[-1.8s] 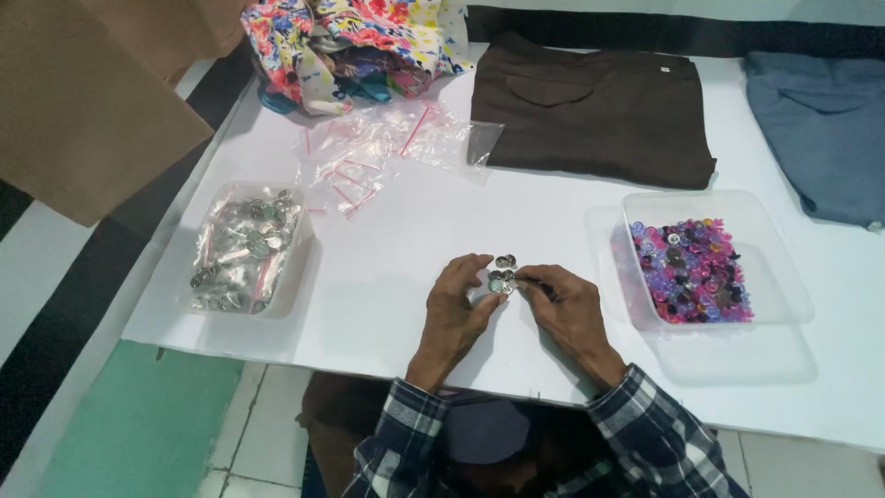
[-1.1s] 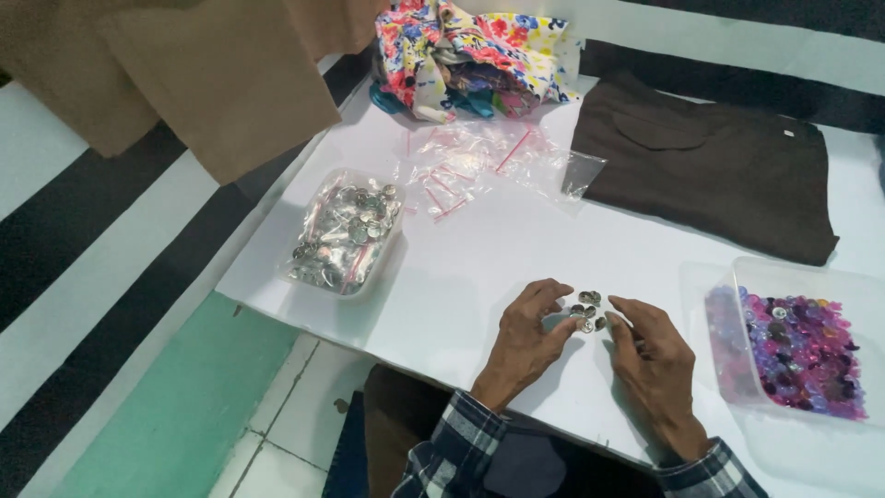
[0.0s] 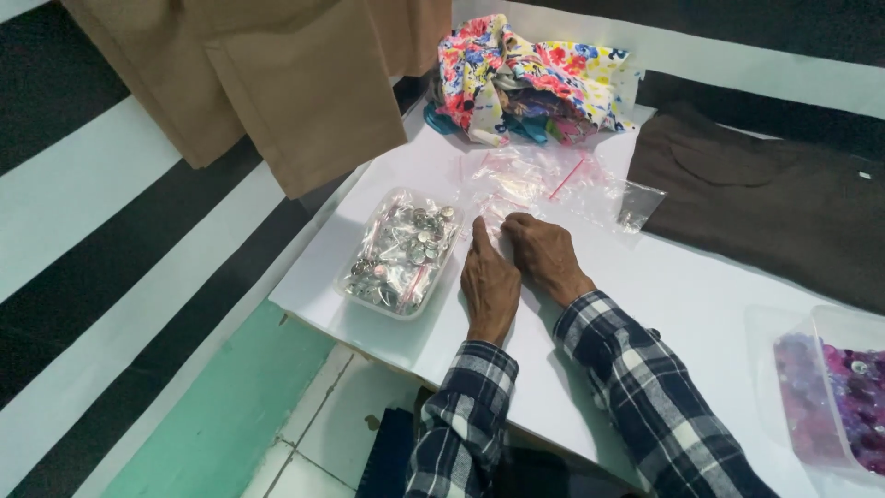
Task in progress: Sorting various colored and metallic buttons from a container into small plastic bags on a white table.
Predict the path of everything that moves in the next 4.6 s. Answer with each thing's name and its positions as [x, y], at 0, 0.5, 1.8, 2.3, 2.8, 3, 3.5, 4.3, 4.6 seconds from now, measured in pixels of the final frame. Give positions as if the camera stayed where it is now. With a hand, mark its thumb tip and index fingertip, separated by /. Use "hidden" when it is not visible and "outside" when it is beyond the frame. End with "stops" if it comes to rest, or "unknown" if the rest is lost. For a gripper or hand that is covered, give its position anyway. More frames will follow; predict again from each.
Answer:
small clear zip bag: [494, 225] [519, 238] [714, 239] [709, 285] [699, 287] [697, 286] [722, 280] [742, 278] [744, 286]
left hand: [494, 260]/[483, 222] [519, 247]/[511, 235] [683, 244]/[682, 236] [677, 277]/[671, 269] [667, 277]/[661, 267] [661, 275]/[621, 240] [719, 295]/[716, 291] [701, 291]/[727, 276] [741, 314]/[731, 282]
right hand: [513, 233]/[504, 230] [542, 243]/[529, 236] [733, 258]/[725, 249] [748, 292]/[736, 282] [741, 297]/[731, 290] [743, 297]/[735, 292] [728, 310]/[709, 292] [733, 301]/[722, 290] [732, 297]/[708, 289]

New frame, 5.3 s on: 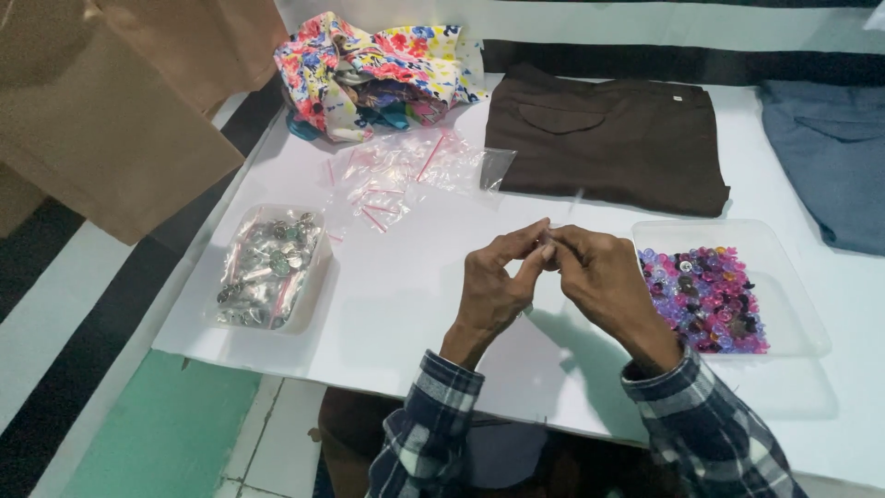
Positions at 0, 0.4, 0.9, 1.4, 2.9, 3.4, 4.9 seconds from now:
small clear zip bag: [552, 234] [540, 249] [534, 254] [519, 238] [505, 244] [484, 237] [505, 239]
silver metal buttons: [516, 293] [516, 293] [516, 293] [516, 293] [516, 293] [516, 284] [509, 242]
left hand: [548, 250]/[548, 218] [524, 257]/[540, 238] [510, 263]/[520, 244] [491, 230]/[511, 222] [490, 232]/[497, 228] [464, 225]/[473, 226] [501, 222]/[510, 214]
right hand: [555, 240]/[538, 241] [555, 246]/[549, 253] [547, 249]/[548, 250] [539, 241]/[538, 225] [521, 256]/[508, 251] [523, 287]/[509, 280] [526, 252]/[517, 247]

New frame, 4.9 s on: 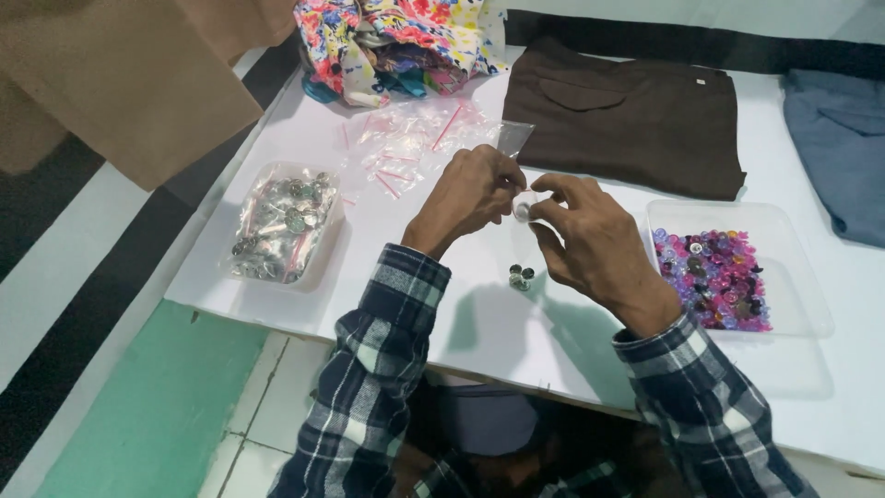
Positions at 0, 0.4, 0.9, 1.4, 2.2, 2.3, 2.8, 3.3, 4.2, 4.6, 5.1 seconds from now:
small clear zip bag: [520, 209] [508, 210] [504, 217] [499, 221] [522, 232] [526, 235] [511, 221] [508, 224] [518, 223] stops
silver metal buttons: [521, 271] [521, 271] [521, 271] [512, 265] [533, 202] [535, 205] hidden hidden hidden hidden hidden
silver metal buttons: [520, 282] [520, 282] [520, 282] [520, 282] [520, 282] [520, 282] [520, 282] [515, 282] [546, 210] [522, 199] hidden
left hand: [516, 192]/[526, 184] [495, 180]/[504, 180] [490, 192]/[499, 192] [486, 194]/[495, 192] [523, 199]/[518, 199] [525, 200]/[520, 200] [501, 186]/[502, 189] [498, 197]/[507, 191] [505, 199]/[511, 199] [510, 195]/[517, 201] [513, 192]/[523, 195]
right hand: [540, 221]/[532, 216] [550, 231]/[546, 210] [542, 268]/[529, 260] [520, 273]/[503, 265] [535, 215]/[534, 200] [537, 216]/[534, 202] [529, 272]/[526, 256] [526, 290]/[514, 283] [541, 218]/[544, 201] [526, 208]/[519, 203] [528, 205]/[525, 187]

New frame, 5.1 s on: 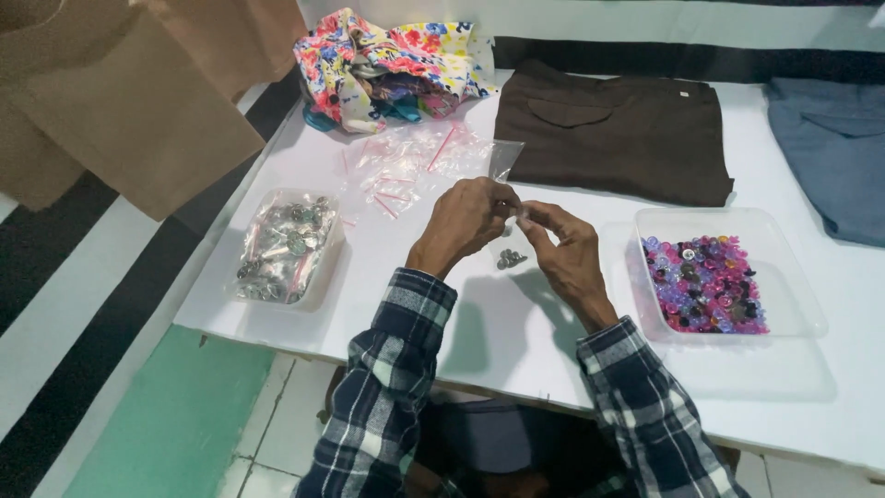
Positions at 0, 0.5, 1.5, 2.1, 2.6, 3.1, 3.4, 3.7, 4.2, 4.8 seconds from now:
small clear zip bag: [512, 245] [512, 234] [528, 237] [534, 229] [541, 235] [558, 234] [556, 235] [537, 225] [437, 238] [270, 265]
left hand: [505, 209]/[515, 212] [514, 213]/[516, 203] [546, 215]/[538, 208] [555, 203]/[546, 197] [559, 208]/[553, 202] [564, 211]/[561, 205] [562, 214]/[558, 209] [541, 206]/[537, 202] [431, 223]/[417, 203] [247, 261]/[238, 234]
right hand: [520, 221]/[516, 204] [523, 214]/[525, 196] [546, 203]/[541, 198] [557, 195]/[548, 190] [565, 202]/[557, 200] [575, 203]/[566, 202] [571, 207]/[562, 206] [552, 208]/[547, 197] [464, 254]/[468, 239] [294, 265]/[291, 244]

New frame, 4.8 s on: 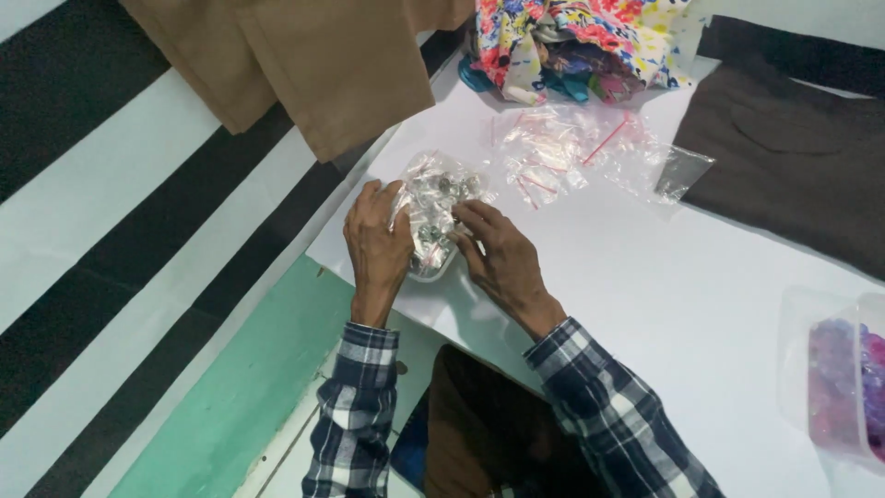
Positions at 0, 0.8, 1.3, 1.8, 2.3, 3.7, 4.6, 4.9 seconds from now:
small clear zip bag: [431, 228] [434, 232] [473, 244] stops
left hand: [401, 213]/[399, 183] [395, 226]/[413, 206] [430, 223]/[409, 202] outside [875, 406]/outside outside outside outside
right hand: [452, 234]/[453, 209] [451, 248]/[448, 221] [488, 289]/[511, 235] outside outside outside outside outside

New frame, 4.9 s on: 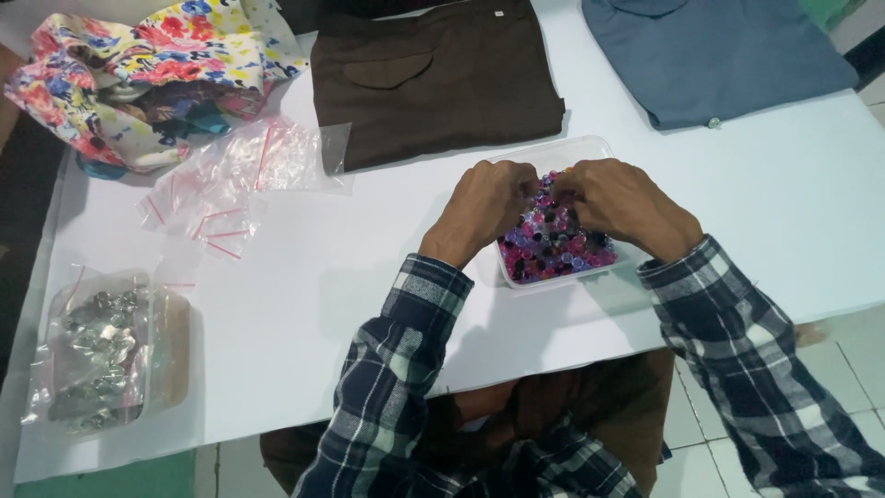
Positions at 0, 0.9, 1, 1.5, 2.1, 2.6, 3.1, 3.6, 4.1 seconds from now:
left hand: [518, 201]/[534, 191] [522, 209]/[543, 195] [521, 209]/[542, 196] [521, 206]/[541, 189] [524, 200]/[538, 191] [528, 201]/[539, 193] [529, 225]/[522, 220] [507, 220]/[515, 216] [504, 221]/[519, 215]
right hand: [574, 205]/[553, 190] [577, 201]/[561, 197] [566, 209]/[552, 204] [560, 198]/[550, 191] [558, 225]/[545, 219] [566, 221]/[556, 217] [541, 244]/[532, 243] [544, 226]/[529, 223] [549, 223]/[529, 209]

